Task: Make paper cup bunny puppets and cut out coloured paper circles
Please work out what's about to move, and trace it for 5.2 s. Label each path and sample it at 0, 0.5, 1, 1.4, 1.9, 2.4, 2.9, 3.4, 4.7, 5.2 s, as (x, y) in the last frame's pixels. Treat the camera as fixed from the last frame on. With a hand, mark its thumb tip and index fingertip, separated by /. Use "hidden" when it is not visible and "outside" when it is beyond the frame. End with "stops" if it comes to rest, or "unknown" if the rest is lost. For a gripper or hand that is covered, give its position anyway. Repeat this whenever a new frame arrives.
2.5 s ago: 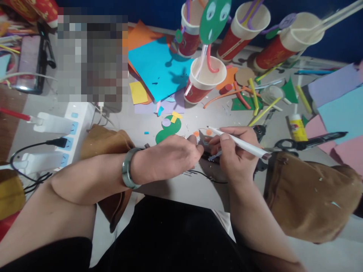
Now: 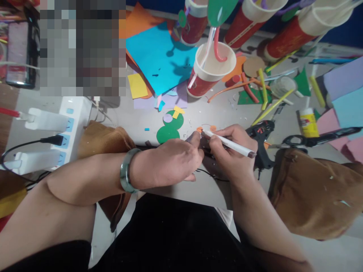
white marker pen: (229, 144) (230, 145) (230, 144) (230, 144) (230, 144) (229, 145) (229, 143) (226, 142) (229, 145) (259, 151)
left hand: (191, 172)/(194, 148) (192, 172)/(194, 147) (191, 171)/(195, 146) (190, 172)/(193, 146) (192, 171)/(195, 146) (192, 171)/(198, 144) (192, 171)/(197, 144) (191, 171)/(195, 145) (190, 172)/(194, 147) (196, 165)/(196, 148)
right hand: (213, 137)/(214, 139) (212, 139)/(214, 140) (213, 138)/(214, 139) (212, 138)/(213, 140) (212, 138)/(214, 139) (212, 139)/(213, 139) (211, 137)/(212, 138) (210, 136)/(209, 138) (212, 139)/(213, 141) (239, 135)/(244, 132)

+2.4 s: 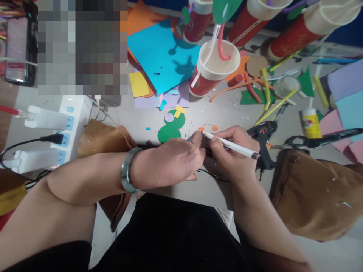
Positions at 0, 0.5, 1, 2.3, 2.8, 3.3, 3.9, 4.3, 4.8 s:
white marker pen: (231, 145) (231, 144) (228, 142) (232, 145) (261, 151) hidden outside outside (241, 153)
left hand: (193, 171)/(199, 144) (193, 171)/(198, 144) (192, 171)/(196, 145) (191, 172)/(195, 147) (197, 165)/(197, 147) (196, 135)/(196, 129) (235, 34)/(207, 60) outside/(144, 9) (145, 139)/(149, 144)
right hand: (214, 139)/(215, 139) (212, 137)/(213, 138) (212, 136)/(211, 138) (213, 139)/(215, 141) (243, 136)/(247, 133) outside (361, 153)/outside (323, 149)/(344, 148) (227, 173)/(220, 162)

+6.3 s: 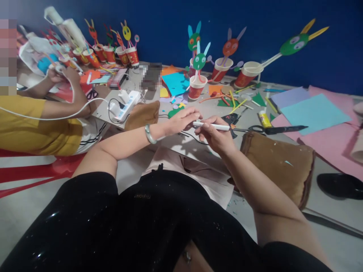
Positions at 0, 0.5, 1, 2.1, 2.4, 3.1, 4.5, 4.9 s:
white marker pen: (211, 126) (201, 168) (202, 147) (180, 104) (180, 104) (180, 104) hidden hidden
yellow glue tube: (264, 119) (264, 119) (264, 119) (264, 119) (264, 119) (264, 119) (229, 101) (229, 101)
left hand: (201, 113)/(198, 120) (190, 153)/(194, 156) (195, 140)/(201, 137) (201, 116)/(203, 117) (201, 116)/(202, 118) (200, 114)/(201, 116) (194, 114)/(198, 115) (197, 110)/(197, 114)
right hand: (204, 124)/(205, 125) (192, 166)/(193, 166) (195, 144)/(190, 147) (271, 93)/(271, 91) (279, 102)/(277, 102) (261, 120)/(274, 120) (213, 109)/(220, 107) (215, 107)/(220, 107)

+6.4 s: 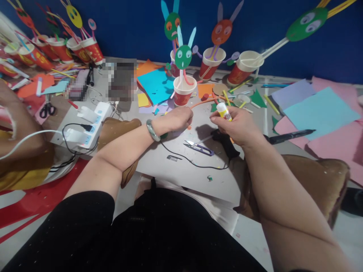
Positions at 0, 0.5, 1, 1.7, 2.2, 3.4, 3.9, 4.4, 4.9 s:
yellow glue tube: (224, 112) (222, 113) (224, 113) (222, 114) (222, 113) (226, 115) (227, 114) (229, 113) (237, 113)
small orange paper circle: (189, 128) (190, 127) (206, 118) (208, 119) (208, 117) (206, 110) (208, 108) stops
left hand: (186, 125)/(188, 127) (188, 124)/(188, 128) (202, 119)/(201, 122) (207, 122)/(204, 121) (206, 119)/(204, 120) (205, 111)/(206, 111) (205, 109)/(204, 110) (209, 110)/(207, 111) (207, 109)/(203, 110)
right hand: (205, 119)/(212, 118) (204, 120)/(210, 119) (202, 121)/(211, 119) (204, 119)/(211, 121) (206, 119)/(213, 120) (213, 115)/(214, 112) (214, 114)/(216, 110) (214, 113)/(218, 110) (220, 112)/(224, 108)

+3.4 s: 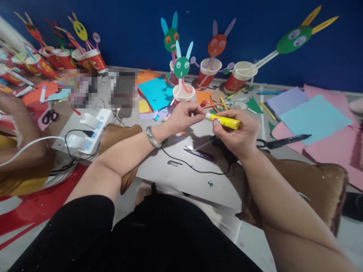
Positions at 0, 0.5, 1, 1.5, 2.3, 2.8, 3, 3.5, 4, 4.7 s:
yellow glue tube: (223, 121) (225, 120) (227, 119) (234, 119) (226, 121) (228, 122) (228, 121) (229, 115) (236, 113) (228, 119)
right hand: (212, 121)/(212, 118) (213, 120)/(214, 117) (212, 119)/(216, 116) (218, 119)/(222, 114) (212, 121)/(216, 117) (213, 122)/(218, 118) (213, 123)/(216, 120) (218, 112)/(220, 115) (225, 107)/(232, 114) (214, 120)/(220, 116)

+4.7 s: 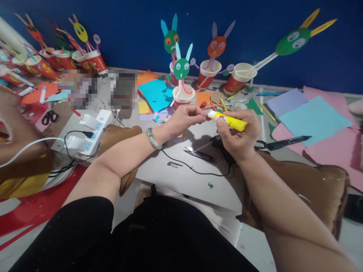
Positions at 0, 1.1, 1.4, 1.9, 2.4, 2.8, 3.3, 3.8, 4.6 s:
yellow glue tube: (229, 120) (227, 122) (221, 124) (224, 120) (228, 121) (222, 125) (224, 124) (215, 125) (211, 124)
small orange paper circle: (208, 117) (207, 116) (207, 116) (207, 116) (207, 115) (207, 115) (206, 115) (204, 106) (208, 111)
left hand: (207, 118)/(204, 119) (207, 116)/(200, 118) (205, 117)/(203, 118) (205, 116)/(203, 117) (206, 114)/(203, 116) (206, 115)/(200, 117) (206, 115)/(200, 116) (203, 105)/(198, 107) (210, 110)/(202, 113)
right hand: (215, 121)/(220, 117) (210, 123)/(219, 121) (208, 123)/(212, 119) (213, 121)/(215, 115) (214, 121)/(216, 115) (211, 124)/(213, 121) (210, 123)/(213, 119) (207, 127)/(207, 124) (206, 128)/(211, 128)

